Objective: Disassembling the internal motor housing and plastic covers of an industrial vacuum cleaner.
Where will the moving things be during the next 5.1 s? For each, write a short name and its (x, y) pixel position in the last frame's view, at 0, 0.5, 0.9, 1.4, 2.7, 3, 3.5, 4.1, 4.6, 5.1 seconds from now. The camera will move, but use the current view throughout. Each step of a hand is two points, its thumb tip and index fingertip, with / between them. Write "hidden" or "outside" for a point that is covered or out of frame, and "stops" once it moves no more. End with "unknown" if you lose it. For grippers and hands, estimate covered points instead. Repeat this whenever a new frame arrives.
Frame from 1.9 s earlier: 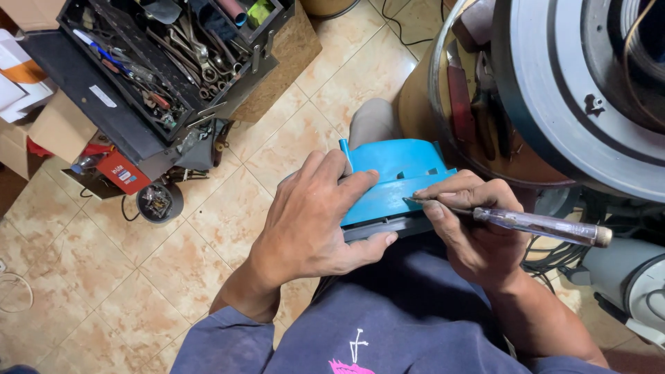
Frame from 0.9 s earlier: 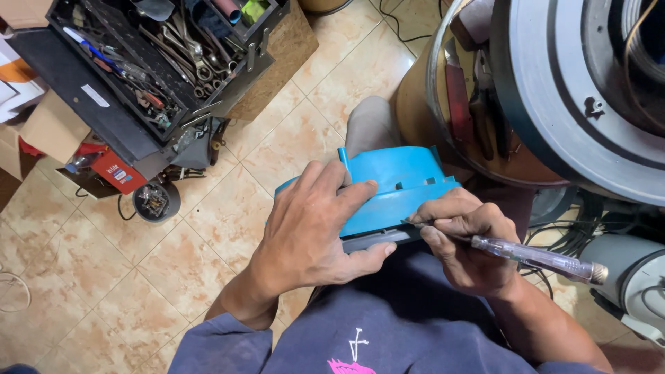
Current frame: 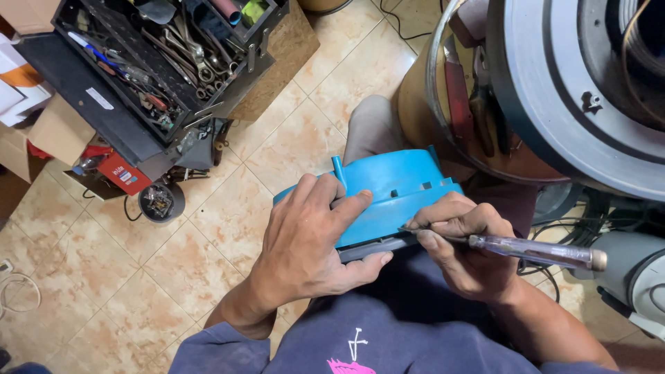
screwdriver with clear purple handle: (503, 245) (500, 238) (504, 228) (504, 214) (495, 215) (496, 219) (506, 221) (505, 230) (510, 229) (508, 235)
left hand: (380, 263)/(367, 196) (382, 260)/(368, 197) (387, 256)/(371, 195) (385, 252)/(369, 191) (384, 250)/(372, 193) (384, 254)/(373, 195) (385, 259)/(376, 198) (386, 256)/(375, 196) (389, 258)/(378, 197) (390, 261)/(379, 200)
right hand: (424, 232)/(450, 228) (423, 223)/(448, 221) (428, 211)/(450, 210) (432, 209)/(450, 206) (420, 209)/(437, 208) (421, 212)/(440, 213) (431, 217)/(451, 218) (431, 219)/(451, 222) (437, 216)/(457, 214) (435, 227)/(454, 226)

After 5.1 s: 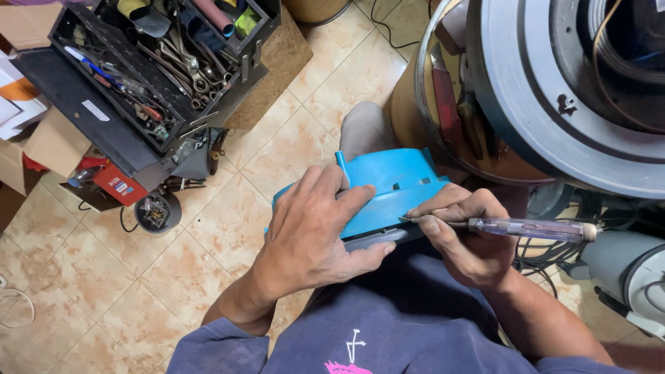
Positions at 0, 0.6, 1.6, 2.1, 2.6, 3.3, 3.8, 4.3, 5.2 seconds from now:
screwdriver with clear purple handle: (499, 225) (496, 228) (501, 242) (505, 237) (501, 232) (499, 239) (508, 240) stops
right hand: (428, 220)/(446, 218) (427, 224)/(445, 223) (430, 252)/(446, 248) (431, 238)/(449, 236) (435, 239)/(450, 237) (425, 239)/(443, 239) (433, 237)/(454, 238) (432, 234)/(452, 234) (434, 242)/(451, 237)

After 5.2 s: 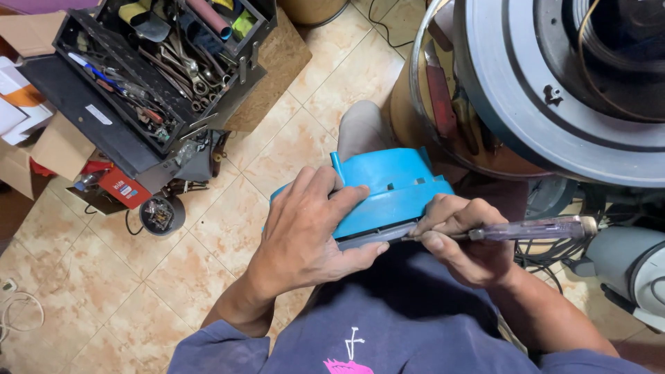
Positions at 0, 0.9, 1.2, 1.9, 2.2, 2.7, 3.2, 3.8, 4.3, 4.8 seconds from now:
round blue plastic motor cover: (374, 199) (377, 206) (377, 208) (377, 211) (378, 212) (378, 211) (388, 222) (506, 234) (465, 252) (403, 215)
screwdriver with clear purple handle: (499, 232) (491, 232) (497, 232) (504, 234) (498, 245) (499, 250) (609, 233) outside (618, 243) (514, 237)
left hand: (376, 251)/(365, 193) (380, 259)/(370, 197) (380, 260)/(370, 201) (381, 263)/(371, 203) (382, 266)/(372, 203) (380, 263)/(369, 203) (365, 279)/(378, 217) (411, 284)/(457, 218) (382, 303)/(448, 252) (345, 219)/(358, 186)
right hand: (428, 235)/(444, 230) (425, 221)/(441, 217) (426, 225)/(447, 226) (436, 230)/(453, 230) (426, 238)/(444, 238) (427, 240)/(447, 239) (522, 241)/(539, 228) outside (579, 258)/(573, 217) (472, 249)/(475, 223)

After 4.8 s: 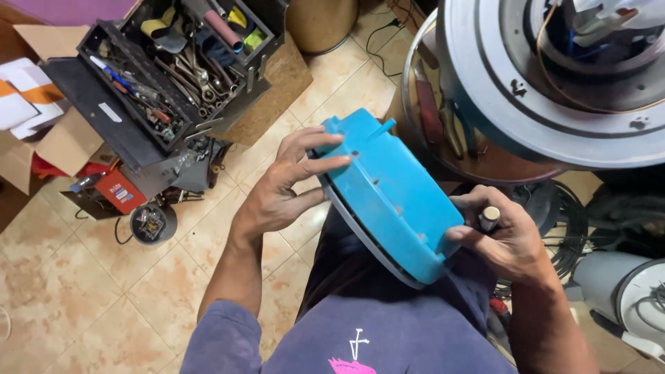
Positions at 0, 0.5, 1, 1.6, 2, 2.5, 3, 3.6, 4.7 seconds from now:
round blue plastic motor cover: (387, 197) (352, 191) (352, 174) (375, 187) (379, 188) (374, 187) (370, 181) (347, 161) (387, 174)
screwdriver with clear purple handle: (486, 219) (342, 264) (424, 218) (440, 190) (421, 186) (401, 170) (404, 190) (476, 241) (388, 268)
left hand: (335, 200)/(346, 164) (294, 178)/(289, 170) (281, 180)/(286, 143) (299, 191)/(313, 145) (303, 187)/(318, 141) (304, 184)/(318, 142) (288, 170)/(306, 141) (246, 168)/(255, 176) (300, 162)/(322, 143)
right hand: (449, 231)/(452, 209) (339, 252)/(335, 237) (414, 236)/(398, 220) (446, 196)/(488, 193) (415, 192)/(449, 184) (386, 168)/(394, 155) (405, 190)/(435, 172) (485, 239)/(516, 225) (390, 281)/(393, 262)

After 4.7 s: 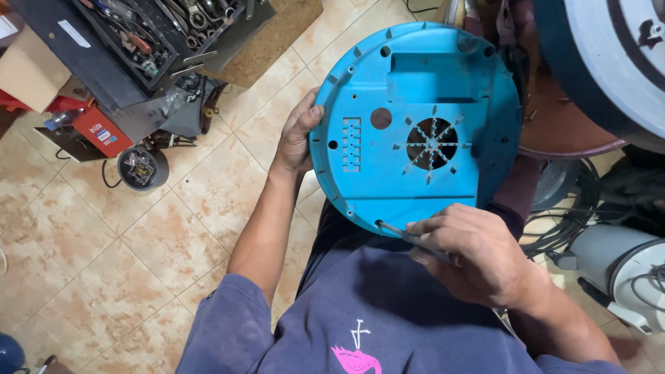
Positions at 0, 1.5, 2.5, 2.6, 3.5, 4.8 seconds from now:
screwdriver with clear purple handle: (418, 242) hidden hidden hidden (383, 254) hidden
left hand: (315, 110)/(339, 89) (323, 99)/(342, 72) (323, 103)/(342, 77) (322, 103)/(342, 78) (337, 129)/(334, 84) (333, 110)/(335, 83)
right hand: (416, 256)/(427, 238) (405, 259)/(416, 244) (388, 266)/(389, 236) (392, 269)/(376, 244) (380, 254)/(366, 243) (378, 252)/(388, 244)

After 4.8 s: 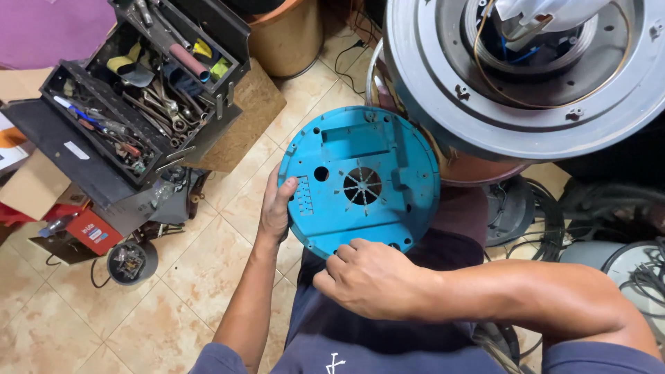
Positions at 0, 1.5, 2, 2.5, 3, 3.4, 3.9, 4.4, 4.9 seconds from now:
round blue plastic motor cover: (359, 185) (353, 181) (350, 180) (351, 179) (352, 179) (354, 181) (357, 189) (349, 188) (336, 199)
screwdriver with clear purple handle: hidden hidden hidden hidden (329, 259) (329, 253) (422, 182) (438, 171) (427, 177)
left hand: (290, 180)/(293, 159) (307, 194)/(274, 165) (315, 203)/(276, 166) (316, 202)/(277, 166) (316, 202)/(277, 166) (316, 203)/(278, 166) (304, 177)/(301, 163) (277, 192)/(283, 156) (263, 218)/(263, 160)
right hand: (339, 290)/(346, 281) (332, 298)/(319, 280) (336, 297)/(332, 274) (346, 285)/(331, 266) (345, 289)/(329, 274) (364, 270)/(329, 259) (425, 191)/(441, 180) (445, 178)/(466, 171) (436, 186)/(463, 179)

